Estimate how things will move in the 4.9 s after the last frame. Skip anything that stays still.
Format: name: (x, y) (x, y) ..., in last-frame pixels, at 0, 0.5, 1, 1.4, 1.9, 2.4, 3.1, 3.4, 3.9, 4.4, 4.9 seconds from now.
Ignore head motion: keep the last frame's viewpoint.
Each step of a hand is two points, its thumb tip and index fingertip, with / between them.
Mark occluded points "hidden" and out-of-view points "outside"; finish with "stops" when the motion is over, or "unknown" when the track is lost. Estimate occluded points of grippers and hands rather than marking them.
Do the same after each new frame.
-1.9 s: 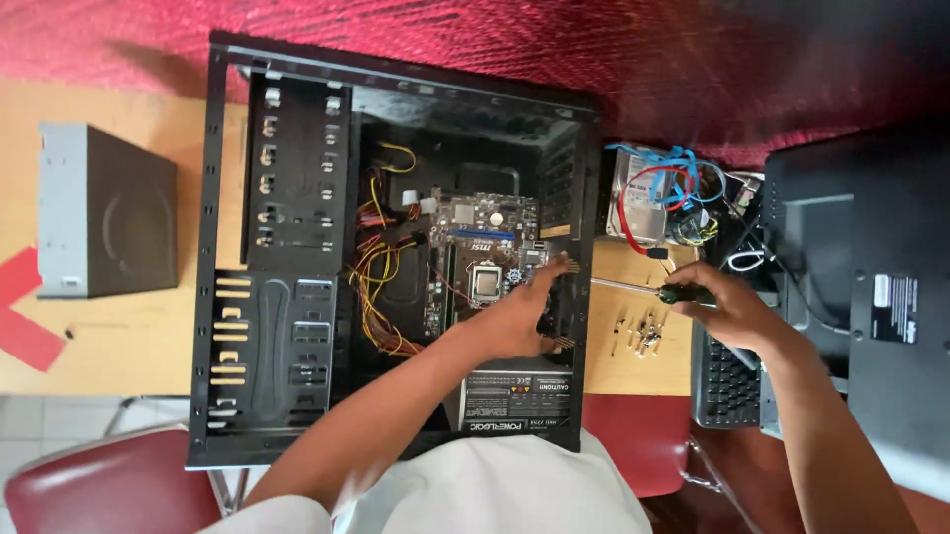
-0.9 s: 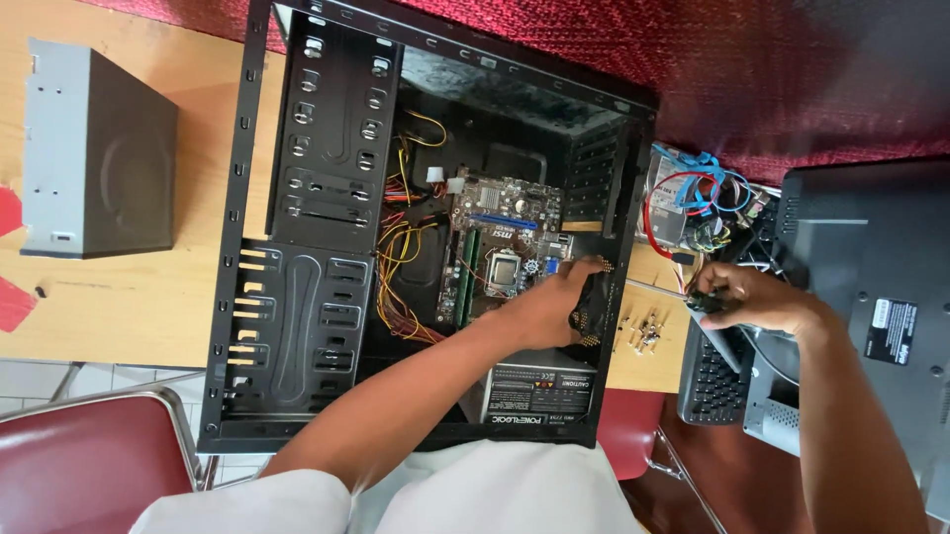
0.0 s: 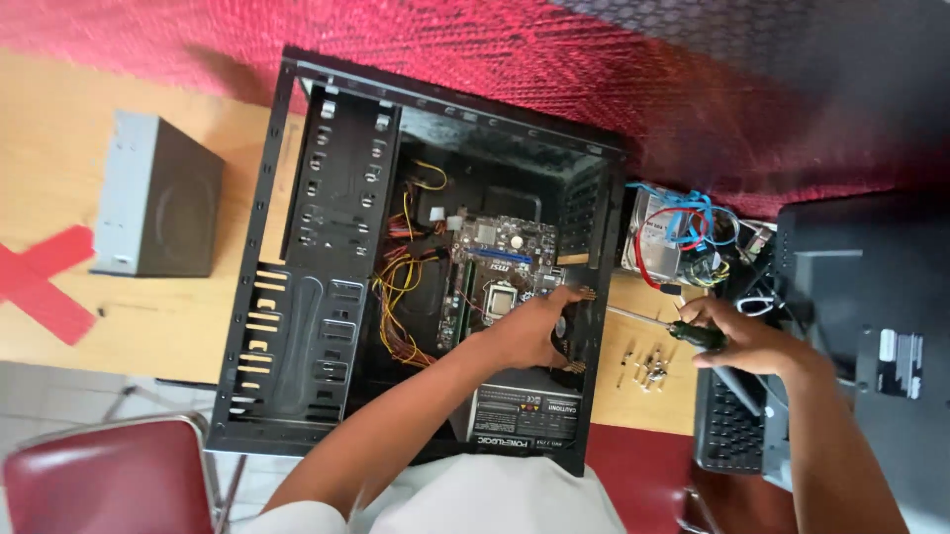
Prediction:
right hand: (697, 363)/(681, 318) (706, 343)/(695, 320) (703, 358)/(696, 320) (698, 351)/(702, 319) (710, 338)/(701, 333) (707, 352)/(694, 332) (700, 351)/(697, 327) (700, 347)/(690, 319) (700, 352)/(692, 312) (700, 337)/(703, 319) (702, 354)/(696, 316)

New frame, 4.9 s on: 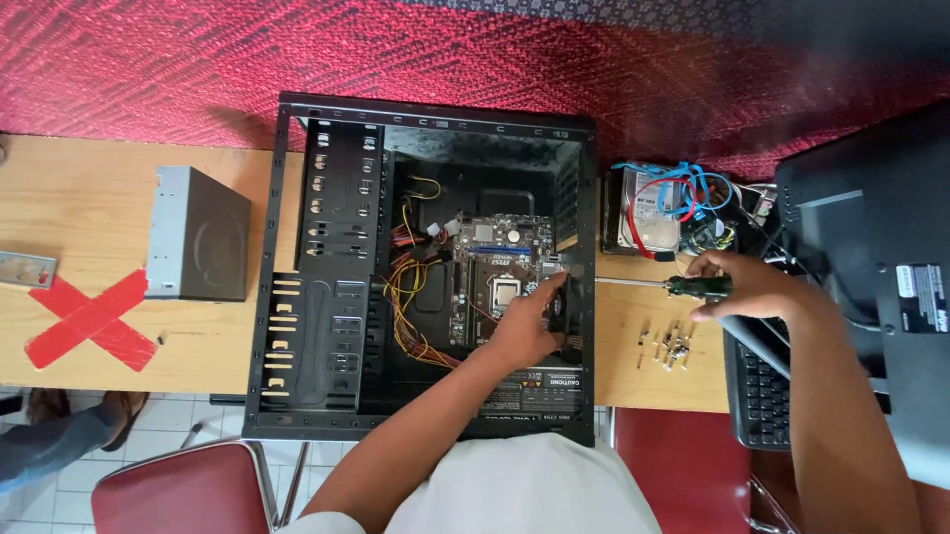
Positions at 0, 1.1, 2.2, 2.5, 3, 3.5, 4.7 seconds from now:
right hand: (696, 317)/(688, 282) (702, 310)/(705, 289) (697, 291)/(693, 279) (705, 313)/(696, 276) (698, 295)/(696, 280) (698, 297)/(688, 281) (700, 324)/(688, 284)

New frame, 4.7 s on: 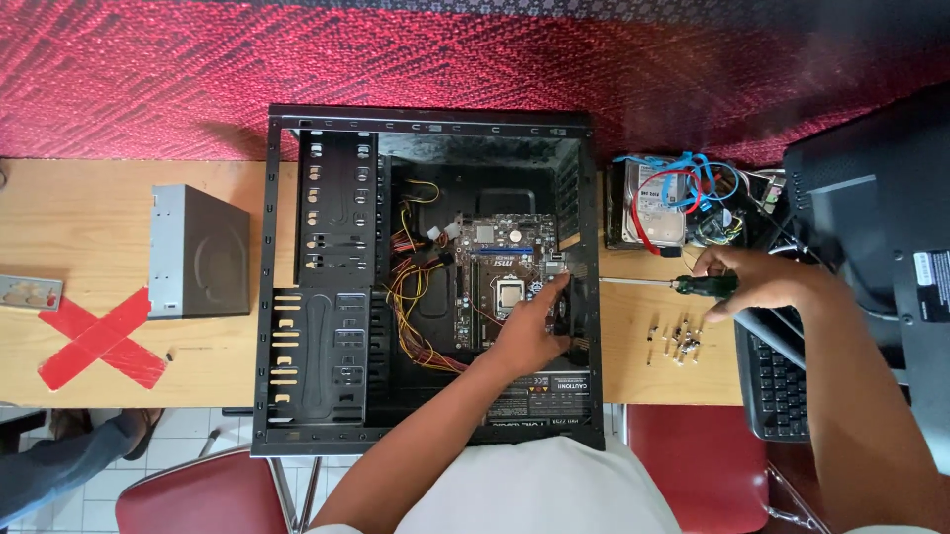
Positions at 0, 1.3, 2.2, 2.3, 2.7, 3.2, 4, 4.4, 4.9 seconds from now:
right hand: (711, 320)/(697, 279) (706, 302)/(710, 274) (705, 310)/(710, 280) (705, 311)/(710, 279) (700, 293)/(696, 271) (695, 305)/(696, 269) (699, 310)/(684, 261) (699, 301)/(684, 268) (704, 305)/(677, 285)

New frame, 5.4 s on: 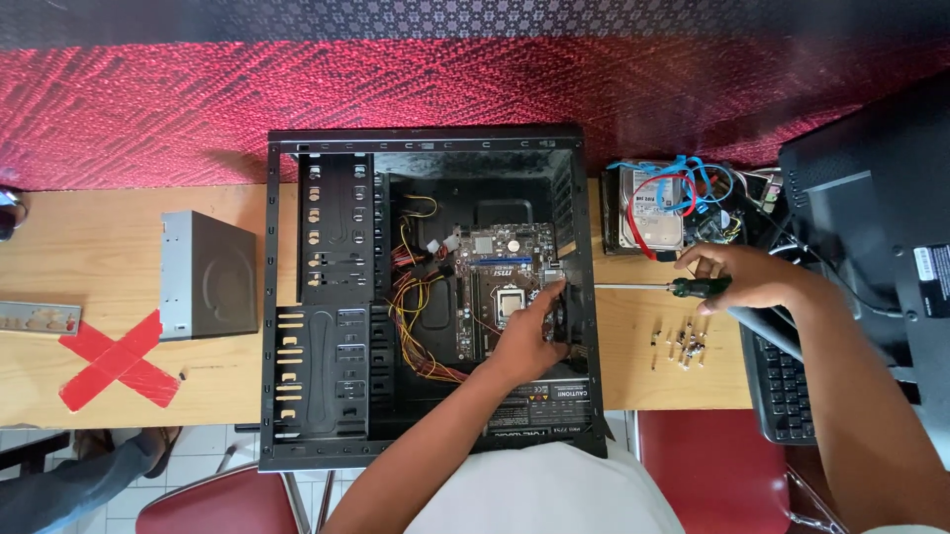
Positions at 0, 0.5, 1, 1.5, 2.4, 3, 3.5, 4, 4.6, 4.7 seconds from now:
screwdriver with dark green handle: (668, 286) (673, 295) (655, 314) (663, 303) (548, 348) (565, 361) (579, 383) (575, 390) (559, 412) (557, 412)
left hand: (566, 350)/(562, 281) (567, 348)/(563, 278) (575, 347)/(557, 269) (490, 384)/(494, 364) (517, 420)/(520, 399) (485, 333)/(481, 321) (490, 359)/(502, 343) (499, 367)/(511, 347) (515, 369)/(527, 360) (516, 364)/(528, 358)
right hand: (703, 313)/(676, 275) (704, 322)/(689, 296) (670, 338)/(669, 322) (667, 326)/(669, 324) (511, 407)/(541, 398) (581, 392)/(568, 349) (594, 411)/(586, 365) (592, 415)/(576, 376) (582, 426)/(556, 407) (580, 426)/(551, 409)

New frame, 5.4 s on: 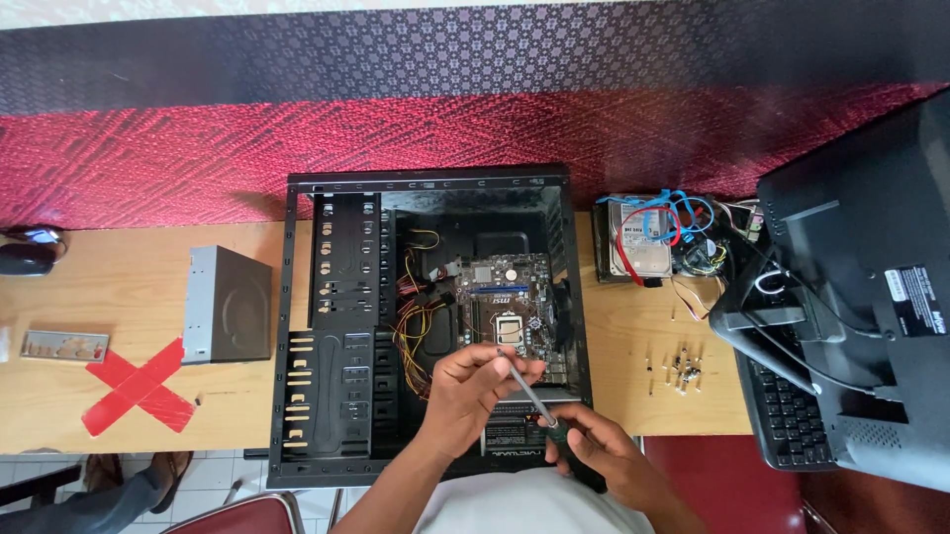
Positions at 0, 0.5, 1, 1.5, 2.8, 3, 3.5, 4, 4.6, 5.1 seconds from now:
screwdriver with dark green handle: (546, 417) (551, 419) (637, 390) (702, 369) (698, 379) (706, 386) (704, 362) (696, 351) (708, 358) (711, 358)
left hand: (504, 364)/(516, 360) (520, 380)/(529, 368) (529, 410)/(522, 359) (549, 354)/(540, 315) (567, 368)/(550, 331) (571, 366)/(550, 323) (571, 369)/(553, 333) (565, 365)/(555, 342) (561, 371)/(561, 364) (543, 375)/(543, 367)
right hand: (571, 430)/(540, 424) (576, 433)/(546, 428) (652, 412)/(625, 393) (706, 391)/(693, 365) (701, 393)/(692, 373) (707, 399)/(697, 378) (715, 374)/(703, 359) (712, 365)/(697, 352) (725, 370)/(708, 354) (727, 370)/(710, 354)

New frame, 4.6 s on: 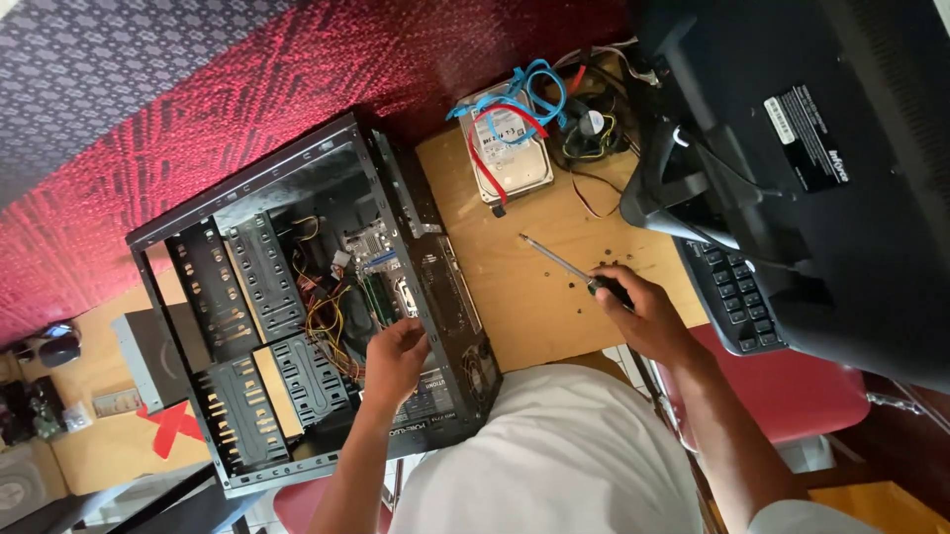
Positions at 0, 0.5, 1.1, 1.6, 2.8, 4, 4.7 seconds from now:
screwdriver with dark green handle: (585, 277) (588, 276) (591, 278) (589, 290) (569, 313) (581, 317) (559, 325)
left hand: (432, 338)/(434, 329) (425, 342)/(425, 333) (421, 341)/(424, 340) (414, 336)/(412, 341) (426, 338)/(422, 325) (430, 343)/(410, 318) (426, 342)/(410, 315)
right hand: (602, 288)/(589, 271) (604, 288)/(592, 269) (608, 289)/(597, 270) (608, 302)/(595, 281) (578, 332)/(578, 310) (592, 329)/(585, 318) (575, 332)/(566, 314)

